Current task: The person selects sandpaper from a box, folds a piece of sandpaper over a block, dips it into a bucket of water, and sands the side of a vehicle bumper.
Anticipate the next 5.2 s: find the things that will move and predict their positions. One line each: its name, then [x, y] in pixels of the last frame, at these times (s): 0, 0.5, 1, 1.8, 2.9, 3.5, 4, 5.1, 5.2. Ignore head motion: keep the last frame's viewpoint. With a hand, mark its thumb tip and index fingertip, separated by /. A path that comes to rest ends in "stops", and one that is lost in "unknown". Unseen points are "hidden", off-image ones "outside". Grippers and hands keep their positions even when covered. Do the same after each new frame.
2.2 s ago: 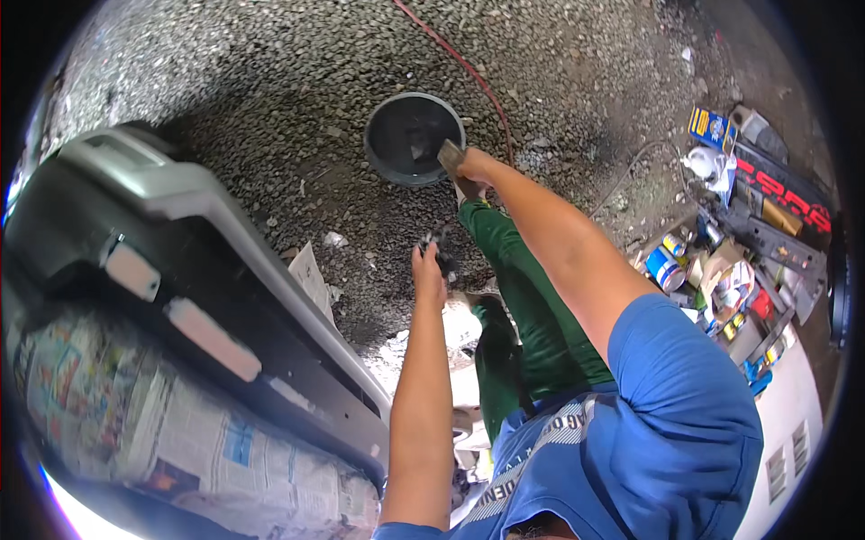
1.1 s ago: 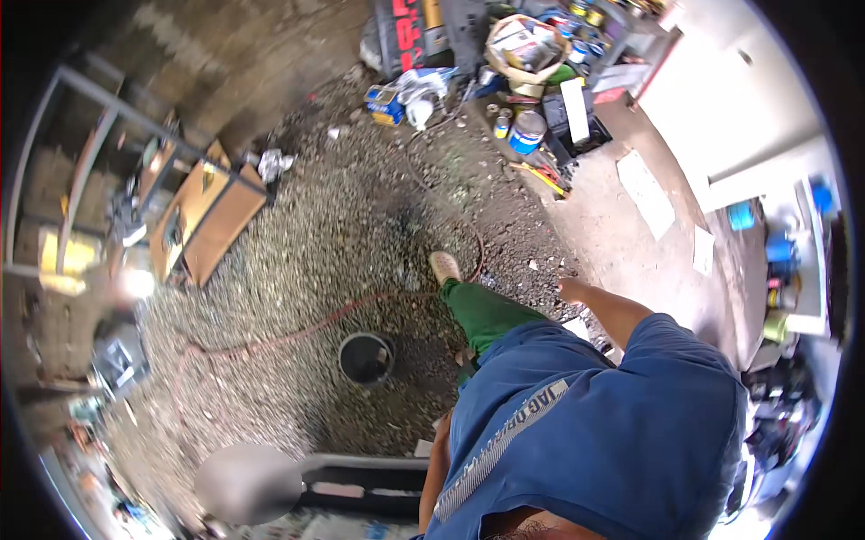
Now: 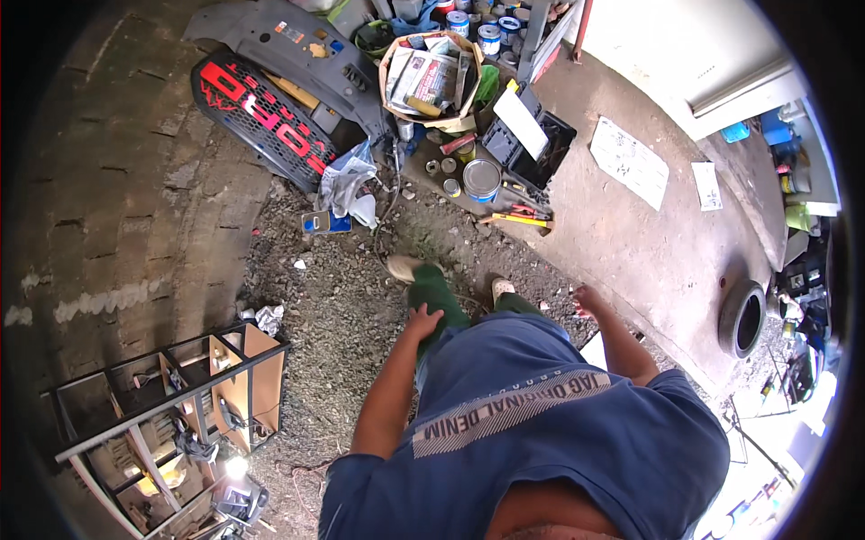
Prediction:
yellow-backed black sandpaper sheet: hidden hidden hidden [418, 79] [419, 80] [397, 63] [308, 91] [249, 101] [251, 98]
folded newspapers: [424, 78] [424, 78] [424, 64] [442, 78] [438, 81] [430, 72] stops
left hand: [446, 312]/[423, 303] [389, 265]/[380, 263] [446, 201]/[432, 196] [444, 197]/[436, 193] [444, 191]/[436, 189] [400, 138]/[400, 142] [316, 92]/[318, 90] [254, 101]/[249, 113] [254, 98]/[250, 106]
right hand: [572, 295]/[572, 295] [511, 242]/[515, 238] [415, 88]/[412, 83] [437, 92]/[439, 91] [429, 80]/[429, 81] [422, 57]/[421, 57] [333, 87]/[330, 84] [268, 103]/[247, 81] [275, 102]/[265, 79]

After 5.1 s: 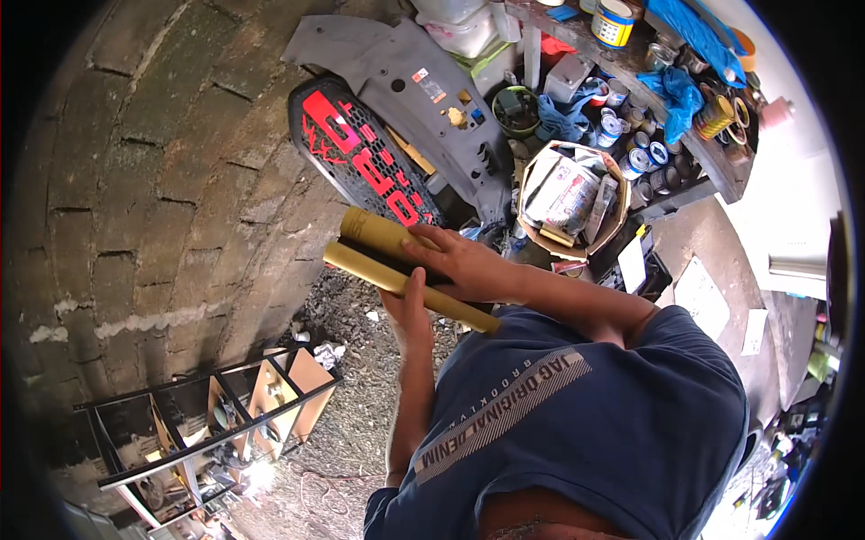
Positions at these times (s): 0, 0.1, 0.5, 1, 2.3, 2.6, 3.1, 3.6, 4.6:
yellow-backed black sandpaper sheet: [406, 270] [406, 263] [441, 255] [446, 263] [434, 469] [422, 485] [412, 500] [431, 505] [447, 534]
left hand: [413, 273]/[391, 260] [415, 272]/[396, 257] [416, 273]/[403, 261] [440, 257]/[423, 242] [427, 487]/[425, 478] [419, 504]/[417, 497] [400, 532]/[396, 499] [419, 510]/[414, 502] [406, 525]/[405, 518]
right hand: [435, 288]/[408, 241] [441, 283]/[425, 228] [477, 251]/[466, 238] [571, 226]/[575, 232] [448, 441]/[443, 430] [429, 454]/[432, 448] [447, 482]/[422, 494] [460, 503]/[427, 488] [432, 522]/[422, 514]

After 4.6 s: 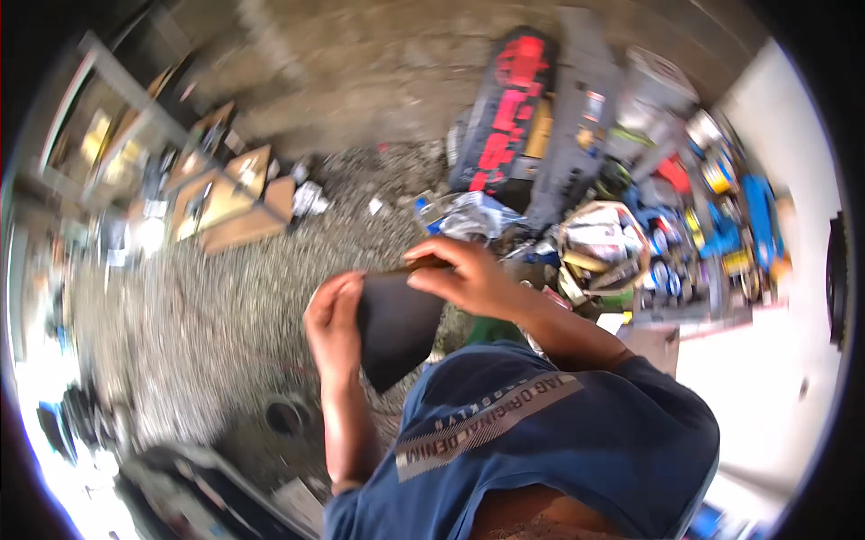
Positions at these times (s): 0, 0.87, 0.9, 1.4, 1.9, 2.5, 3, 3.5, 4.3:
yellow-backed black sandpaper sheet: [397, 324] [386, 327] [381, 327] [382, 317] [381, 297] [361, 280] [334, 293] [348, 287] [428, 275]
left hand: [346, 284]/[354, 274] [323, 269]/[330, 272] [322, 270]/[329, 272] [311, 275]/[320, 275] [303, 280]/[312, 281] [280, 288]/[290, 276] [250, 297]/[257, 282] [261, 301]/[289, 262] [394, 287]/[378, 267]
right hand: [414, 277]/[411, 260] [426, 307]/[443, 307] [424, 309]/[439, 307] [415, 292]/[428, 298] [419, 291]/[426, 294] [418, 299]/[415, 279] [419, 301]/[407, 290] [437, 280]/[423, 286] [448, 255]/[449, 249]

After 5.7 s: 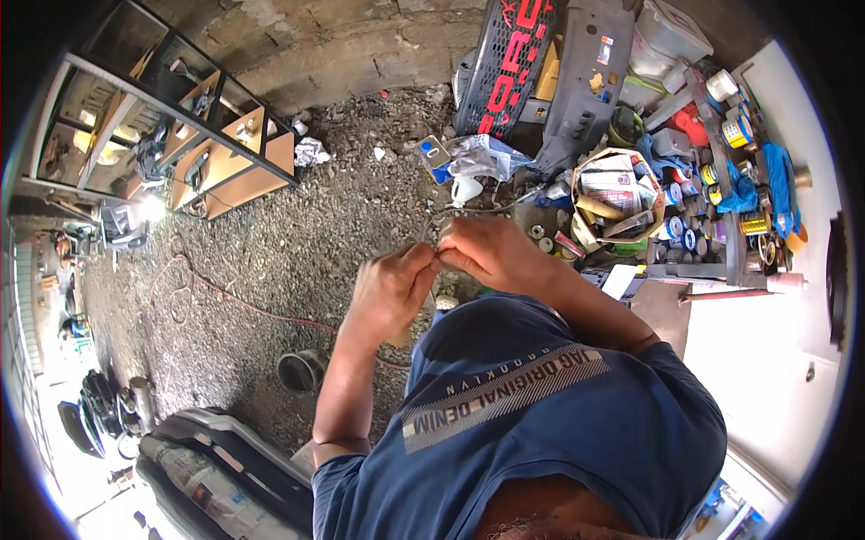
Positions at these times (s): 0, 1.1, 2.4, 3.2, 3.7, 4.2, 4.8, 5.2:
yellow-backed black sandpaper sheet: [435, 259] [427, 232] [391, 235] [373, 197] [503, 167] [525, 117] [484, 124] [516, 118]
curled half sheet of yellow sandpaper: hidden [507, 187] [483, 192] [589, 241] [620, 205] stops
left hand: [434, 264]/[425, 266] [382, 251]/[361, 216] [350, 246]/[367, 234] [356, 202]/[352, 197] [486, 169]/[492, 155] [465, 86]/[505, 99] [463, 128]/[453, 126] [479, 112]/[473, 125]
right hand: [444, 264]/[452, 249] [529, 139]/[476, 161] [501, 175]/[484, 173] [614, 222]/[621, 219] [564, 159]/[556, 156] [535, 94]/[517, 97] [510, 132]/[511, 118] [528, 111]/[542, 85]

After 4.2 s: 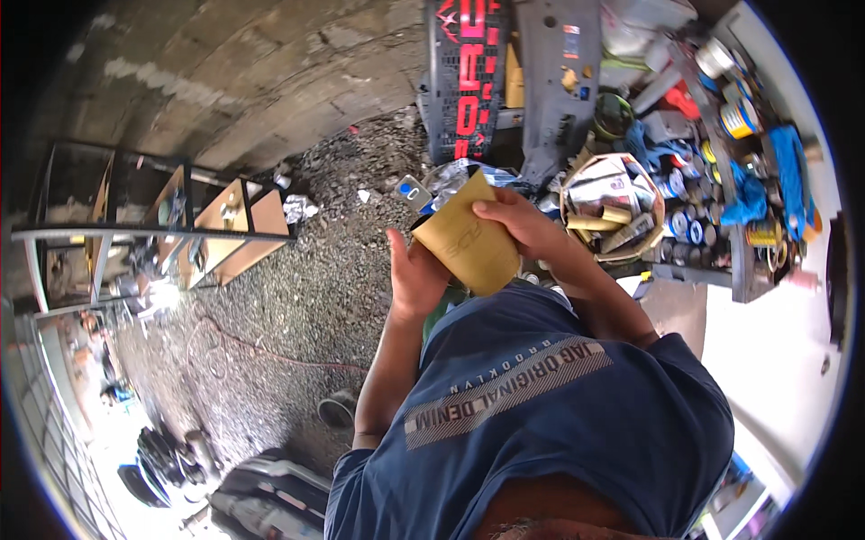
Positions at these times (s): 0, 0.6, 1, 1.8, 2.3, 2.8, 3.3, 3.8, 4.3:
yellow-backed black sandpaper sheet: [469, 236] [432, 236] [460, 236] [479, 251] [473, 253] [469, 255] [460, 253] [455, 247] [424, 248]
left hand: [391, 229]/[446, 208] [410, 250]/[402, 242] [419, 234]/[420, 243] [448, 241]/[450, 248] [442, 246]/[446, 243] [431, 245]/[436, 238] [417, 242]/[422, 230] [405, 242]/[404, 237] [381, 247]/[383, 242]
right hand: [476, 206]/[460, 201] [461, 239]/[460, 220] [467, 239]/[480, 199] [486, 229]/[487, 214] [479, 223]/[478, 206] [488, 194]/[479, 205] [487, 228]/[498, 243] [476, 254]/[493, 270] [471, 265]/[475, 285]

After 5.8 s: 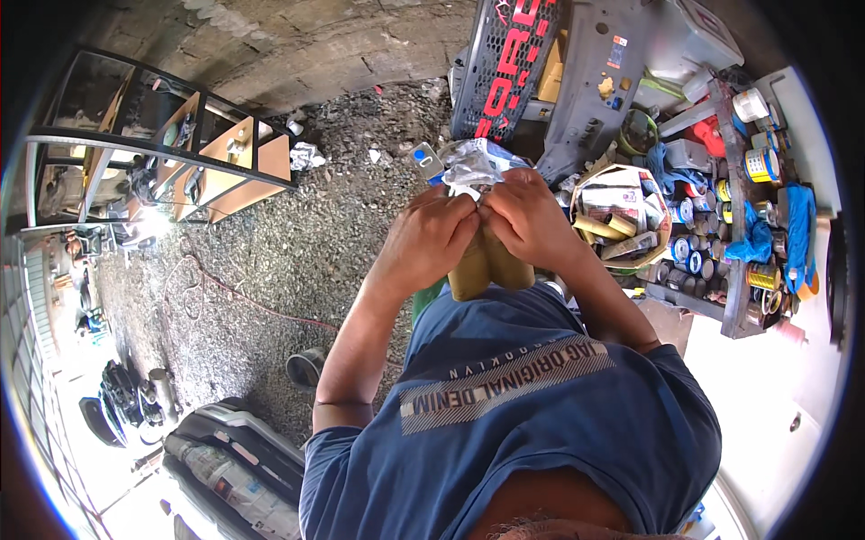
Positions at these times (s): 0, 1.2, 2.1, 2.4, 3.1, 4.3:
yellow-backed black sandpaper sheet: [484, 256] [308, 221] [399, 224] [359, 315] [288, 448] [218, 442]
left hand: [475, 219]/[465, 216] [274, 197]/[280, 193] [396, 270]/[389, 268] [348, 339]/[353, 321] [285, 468]/[283, 452] [217, 449]/[218, 445]
right hand: [486, 216]/[492, 209] [629, 181]/[633, 183] [428, 209]/[398, 205] [359, 300]/[360, 285] [285, 436]/[279, 432] [213, 445]/[214, 443]

